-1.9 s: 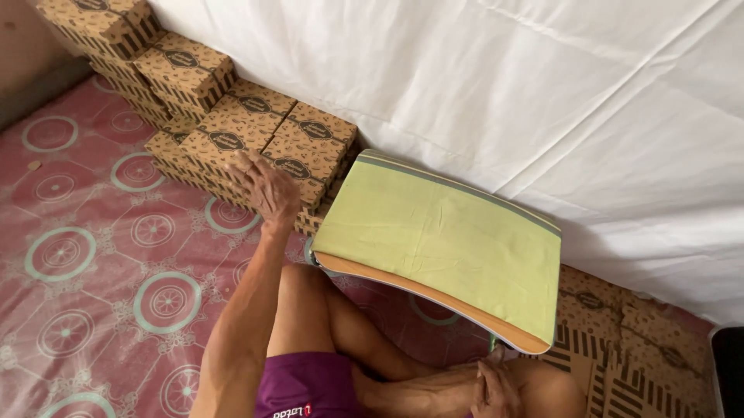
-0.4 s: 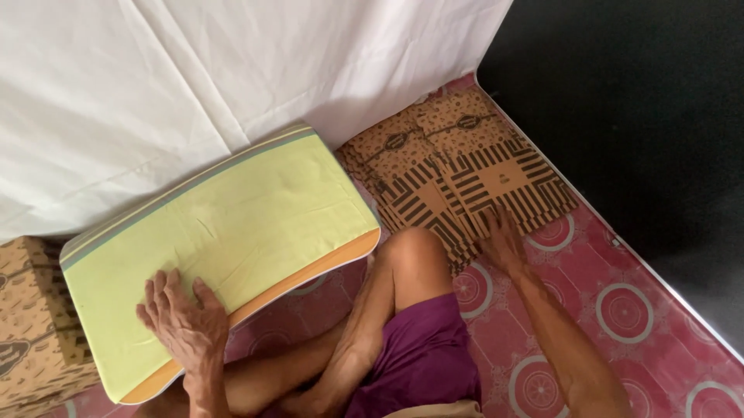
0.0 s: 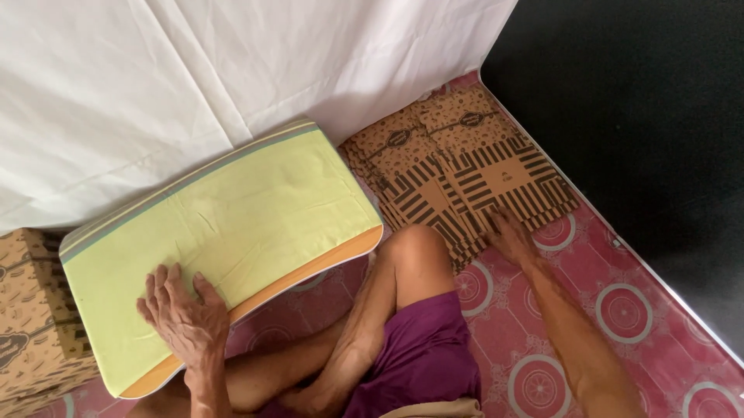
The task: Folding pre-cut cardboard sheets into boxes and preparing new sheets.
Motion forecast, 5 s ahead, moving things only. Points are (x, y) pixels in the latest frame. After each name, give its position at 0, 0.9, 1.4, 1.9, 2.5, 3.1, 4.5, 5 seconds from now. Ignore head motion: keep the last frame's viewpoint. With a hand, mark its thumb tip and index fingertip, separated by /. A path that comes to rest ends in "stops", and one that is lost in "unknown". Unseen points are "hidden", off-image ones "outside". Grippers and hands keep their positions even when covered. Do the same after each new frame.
flat die-cut cardboard box sheet: (493, 157) (492, 161) (458, 182) (461, 126) (393, 209) (306, 232) (165, 257) (165, 257)
light green striped cloth: (221, 245) (221, 245) (221, 245) (221, 245) (221, 245) (221, 245) (249, 270) (251, 279)
left hand: (198, 281)/(179, 269) (196, 281)/(177, 270) (196, 282)/(177, 270) (393, 299)/(400, 284) (387, 232)/(394, 220) (264, 279)/(268, 266) (178, 366)/(127, 351) (169, 370)/(137, 374)
right hand: (486, 232)/(491, 213) (505, 202)/(513, 206) (474, 173)/(477, 184) (554, 152)/(548, 139) (458, 249)/(462, 246) (422, 246)/(399, 247) (317, 265)/(302, 247) (323, 262)/(315, 256)

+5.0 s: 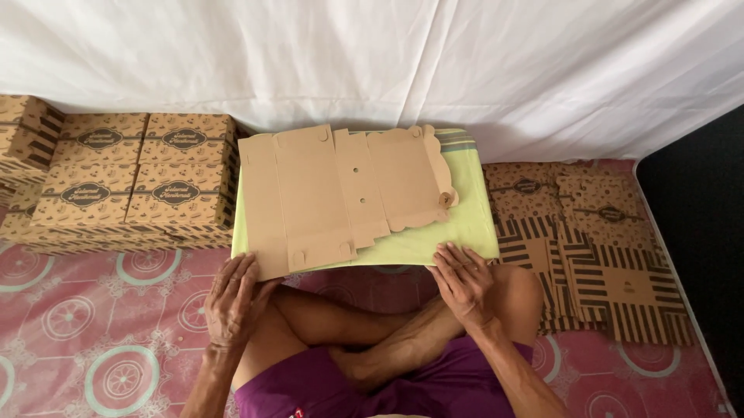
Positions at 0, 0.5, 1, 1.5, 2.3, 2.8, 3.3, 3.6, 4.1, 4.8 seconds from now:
light green striped cloth: (389, 244) (397, 247) (462, 192) stops
left hand: (274, 276)/(257, 264) (305, 268)/(296, 238) (303, 258)/(312, 247) (284, 256)/(298, 251) (291, 241)/(293, 241) (296, 233)/(297, 221) (305, 243)/(309, 232) (341, 258)/(330, 236) (348, 233)/(327, 230) (372, 235)/(331, 220)
right hand: (434, 264)/(435, 255) (448, 233)/(445, 222) (449, 208)/(436, 187) (455, 227)/(446, 222) (450, 218)/(439, 215) (437, 237)/(432, 234) (392, 254)/(386, 244) (386, 250)/(386, 244) (402, 242)/(396, 238) (383, 234)/(383, 228)

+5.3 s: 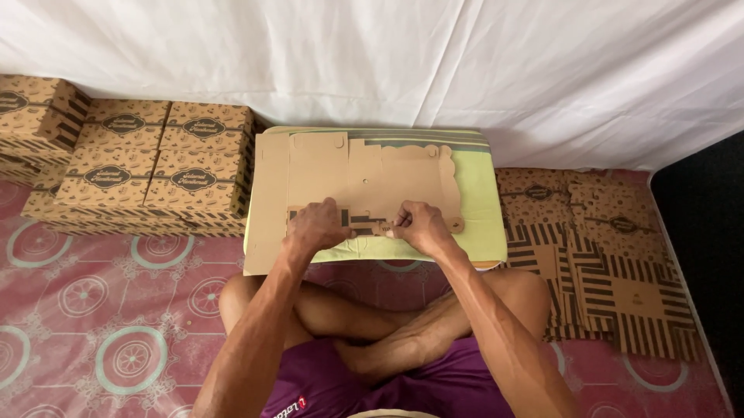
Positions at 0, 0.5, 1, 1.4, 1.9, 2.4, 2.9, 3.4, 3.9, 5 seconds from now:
left hand: (353, 233)/(331, 220) (362, 232)/(334, 217) (341, 230)/(329, 221) (359, 233)/(333, 220) (374, 236)/(337, 216) (373, 235)/(338, 217) (371, 235)/(338, 218) (367, 237)/(339, 219) (358, 236)/(338, 221) (270, 277)/(266, 244)
right hand: (393, 234)/(396, 228) (383, 233)/(394, 229) (393, 235)/(398, 229) (390, 236)/(400, 230) (417, 237)/(421, 239) (438, 234)/(445, 238) (461, 228)/(473, 231) (478, 225)/(483, 232) (373, 269)/(379, 237) (344, 287)/(345, 229)

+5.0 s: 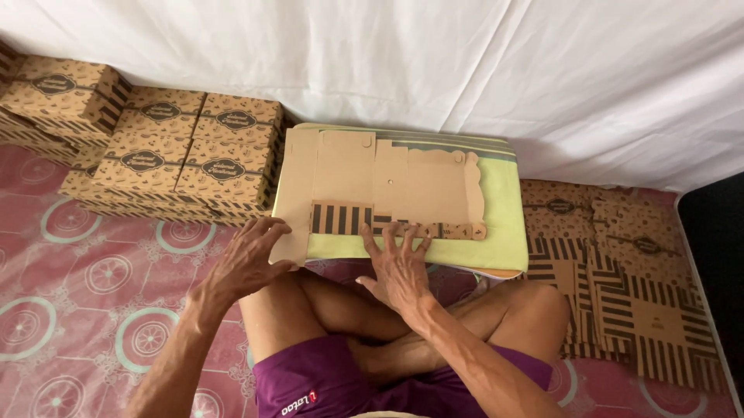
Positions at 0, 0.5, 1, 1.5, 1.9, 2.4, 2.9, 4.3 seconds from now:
left hand: (290, 265)/(289, 232) (281, 262)/(282, 237) (304, 227)/(262, 180) (303, 228)/(274, 201) (267, 227)/(264, 210) (327, 245)/(308, 213) (331, 248)/(315, 211) (345, 253)/(328, 219)
right hand: (361, 280)/(366, 224) (364, 279)/(366, 225) (364, 283)/(366, 226) (366, 280)/(367, 224) (367, 281)/(367, 225) (362, 277)/(362, 225) (366, 266)/(365, 221) (373, 275)/(363, 226)

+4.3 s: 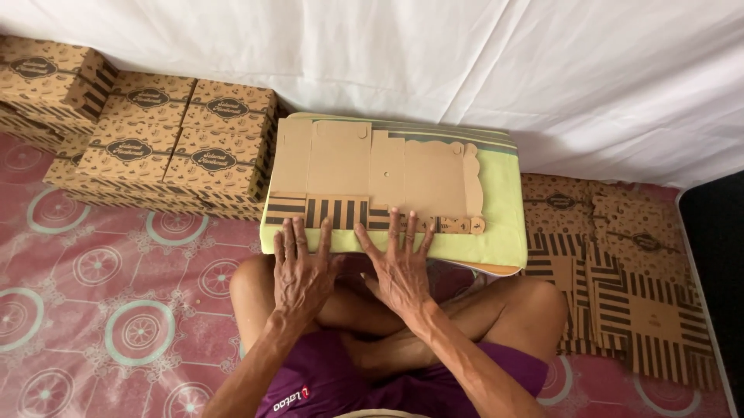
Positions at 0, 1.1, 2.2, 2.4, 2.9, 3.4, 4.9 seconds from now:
left hand: (340, 251)/(322, 217) (341, 261)/(325, 219) (352, 221)/(314, 209) (334, 223)/(306, 220) (306, 222)/(284, 217) (293, 223)/(281, 218) (340, 224)/(305, 217)
right hand: (368, 273)/(358, 224) (394, 271)/(398, 226) (388, 276)/(393, 225) (399, 274)/(401, 226) (403, 275)/(404, 228) (413, 276)/(412, 231) (402, 281)/(400, 223)

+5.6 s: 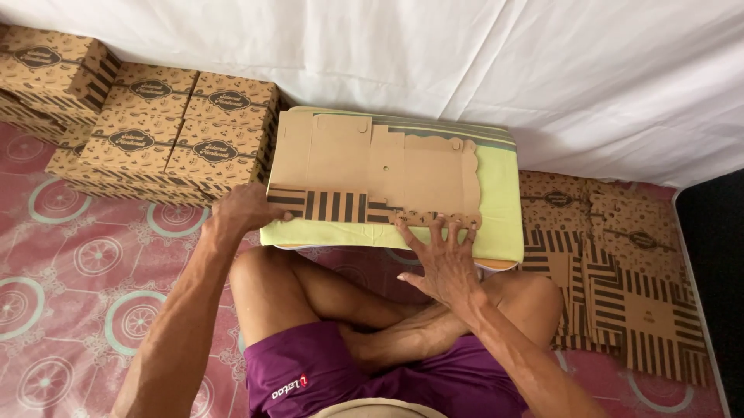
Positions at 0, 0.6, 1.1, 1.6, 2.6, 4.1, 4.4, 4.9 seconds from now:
left hand: (284, 217)/(264, 216) (271, 217)/(258, 219) (300, 217)/(271, 218) (262, 213)/(260, 218) (389, 226)/(355, 204) (387, 216)/(350, 204) (407, 218)/(353, 199) (397, 220)/(354, 199)
right hand: (403, 274)/(400, 218) (402, 276)/(400, 219) (402, 277)/(400, 217) (403, 277)/(399, 218) (406, 279)/(405, 218) (424, 252)/(436, 225) (411, 257)/(420, 222) (428, 254)/(436, 226)

